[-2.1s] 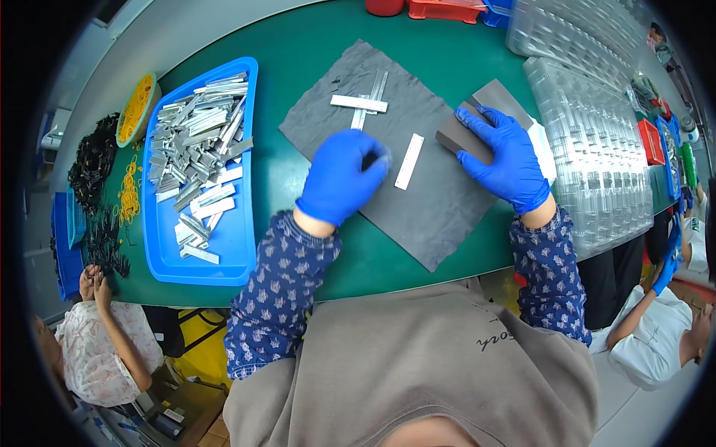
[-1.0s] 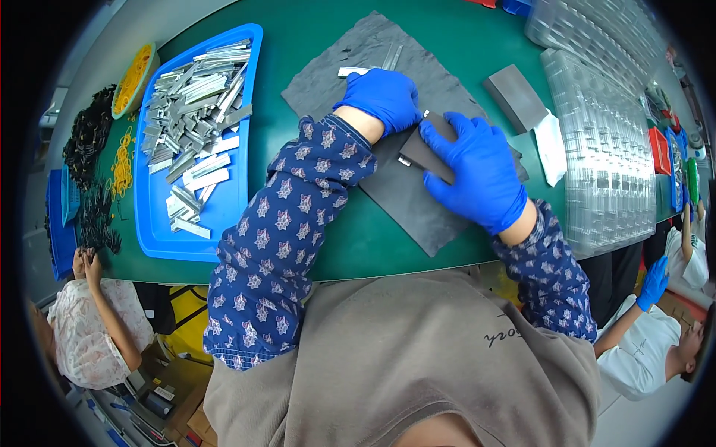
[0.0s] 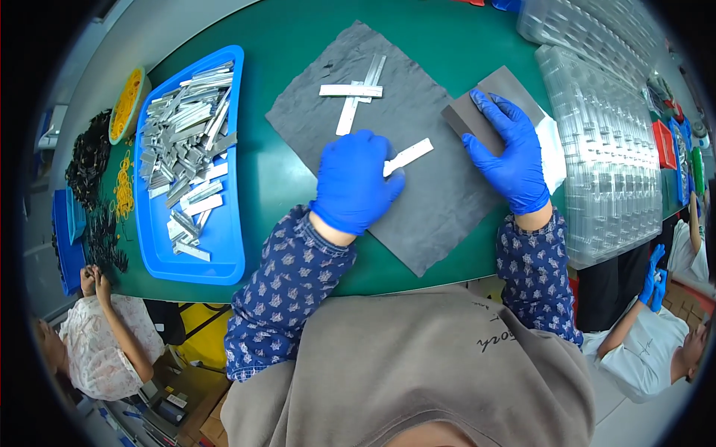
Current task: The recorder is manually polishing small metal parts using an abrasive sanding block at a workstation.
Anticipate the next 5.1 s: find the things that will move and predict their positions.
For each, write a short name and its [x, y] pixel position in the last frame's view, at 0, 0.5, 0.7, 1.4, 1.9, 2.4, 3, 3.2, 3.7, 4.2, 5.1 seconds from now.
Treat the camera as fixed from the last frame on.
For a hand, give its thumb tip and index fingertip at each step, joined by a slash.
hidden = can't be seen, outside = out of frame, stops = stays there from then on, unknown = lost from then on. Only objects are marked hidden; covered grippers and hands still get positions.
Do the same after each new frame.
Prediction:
gray sanding block: [477, 125] [474, 130] [474, 129] [466, 132] [455, 146] [435, 158] [478, 128] [483, 121] [477, 122] stops
flat silver metal strip: [407, 156] [406, 150] [403, 146] [403, 155] [406, 158] [399, 169] [409, 157] [404, 141] [357, 85] stops
left hand: [398, 171]/[387, 159] [389, 165]/[382, 152] [387, 161]/[379, 149] [398, 178]/[385, 165] [400, 178]/[386, 167] [401, 179]/[387, 167] [402, 179]/[387, 169] [394, 161]/[378, 154] [238, 176]/[229, 147] [208, 209]/[203, 200] [411, 177]/[404, 159]
right hand: [472, 138]/[478, 95] [471, 146]/[477, 101] [470, 147]/[476, 102] [466, 150]/[468, 102] [452, 167]/[450, 120] [439, 174]/[439, 128] [472, 144]/[476, 102] [476, 134]/[487, 93] unknown

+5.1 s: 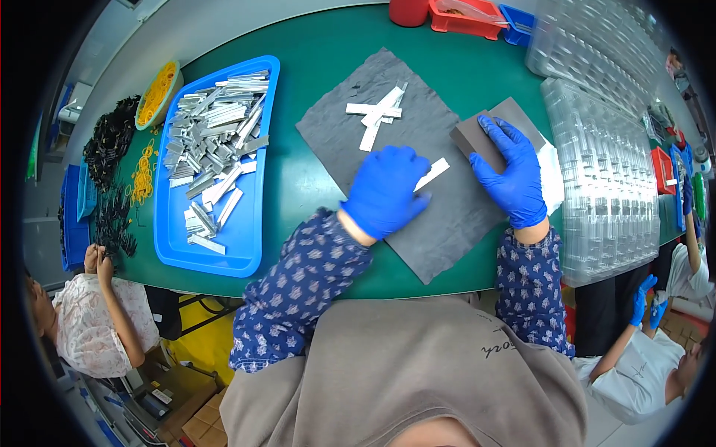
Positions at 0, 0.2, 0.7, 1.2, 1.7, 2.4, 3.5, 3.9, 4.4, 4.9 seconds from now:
gray sanding block: [482, 144] [477, 143] [443, 173] [452, 164] [435, 180] [465, 150] [441, 172] [431, 205] [427, 211] [473, 177]
flat silver metal strip: [428, 177] [425, 176] [417, 184] [424, 180] [409, 191] [417, 174] [417, 174] [421, 166] [423, 169] [419, 173]
left hand: [422, 193]/[418, 176] [404, 207]/[394, 183] [407, 202]/[396, 191] [409, 201]/[398, 191] [407, 200]/[395, 193] [397, 178]/[397, 167] [414, 153]/[408, 149] [414, 152]/[408, 149] [416, 152]/[411, 149] [407, 180]/[403, 174]
right hand: [476, 157]/[484, 118] [473, 159]/[481, 119] [436, 195]/[430, 151] [441, 185]/[441, 141] [439, 193]/[434, 151] [460, 169]/[463, 126] [447, 198]/[424, 157] [441, 229]/[410, 196] [440, 233]/[410, 202] [479, 202]/[465, 157]

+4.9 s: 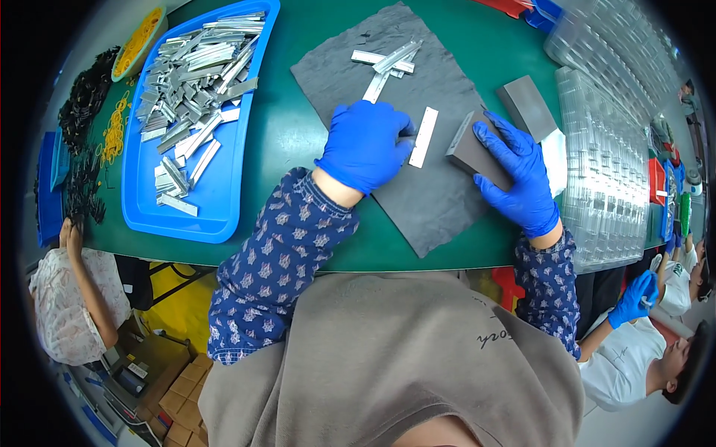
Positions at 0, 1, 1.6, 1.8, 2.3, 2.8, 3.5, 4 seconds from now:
gray sanding block: [482, 150] [449, 144] [445, 157] [455, 122] [474, 101] [458, 116] [461, 115] [458, 130]
left hand: [409, 143]/[405, 136] [403, 156]/[401, 154] stops
right hand: [484, 177]/[478, 127] [453, 174]/[434, 128] [453, 178]/[430, 134] [459, 150]/[440, 105] [471, 126]/[458, 78] [458, 143]/[438, 100] [461, 140]/[446, 99] [459, 148]/[450, 106]

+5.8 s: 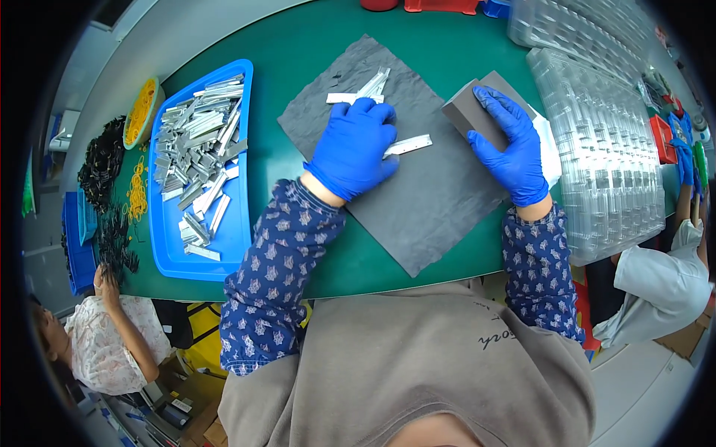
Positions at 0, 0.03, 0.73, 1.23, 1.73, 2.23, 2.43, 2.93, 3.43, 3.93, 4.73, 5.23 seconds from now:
gray sanding block: [475, 116] [476, 116] [446, 146] [427, 166] [453, 151] [424, 153] [440, 151] [416, 152] [408, 156] [451, 156] [430, 166] [457, 148]
flat silver metal strip: [405, 146] [407, 148] [414, 160] [401, 177] [418, 173] [404, 176] [411, 174] [415, 181] [403, 181] [419, 179] [405, 175] [418, 159]
left hand: [393, 161]/[396, 144] [397, 163]/[396, 146] [401, 187]/[388, 172] [402, 185]/[389, 172] [387, 182]/[384, 169] [388, 184]/[384, 169] [388, 184]/[384, 169] [388, 182]/[379, 152] [388, 181]/[379, 148] [390, 187]/[387, 169] [402, 187]/[392, 173] [403, 185]/[392, 174]
right hand: [472, 135]/[478, 94] [472, 135]/[478, 93] [441, 169]/[438, 122] [435, 175]/[429, 131] [469, 177]/[436, 136] [443, 176]/[406, 142] [452, 176]/[415, 144] [435, 177]/[402, 144] [427, 178]/[398, 142] [463, 182]/[441, 137] [431, 181]/[430, 137] [446, 160]/[449, 122]

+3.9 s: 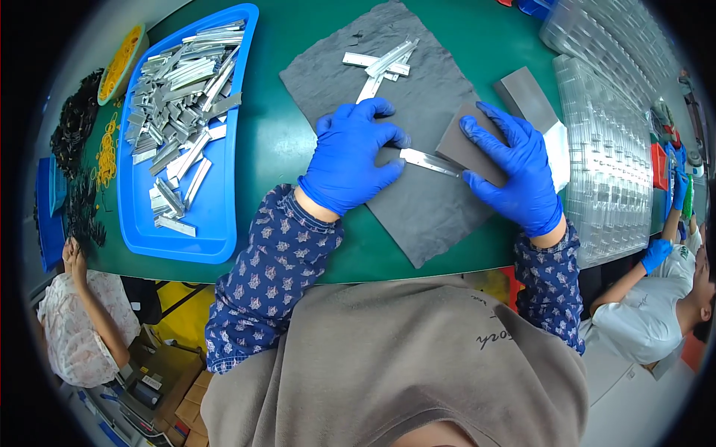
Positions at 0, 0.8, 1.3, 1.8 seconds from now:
gray sanding block: [471, 145] [447, 151] [477, 138] [442, 148]
flat silver metal strip: [431, 163] [415, 156] [433, 142] [410, 156]
right hand: [477, 173]/[466, 124] [445, 167]/[452, 121] [464, 148]/[472, 109] [445, 161]/[451, 119]

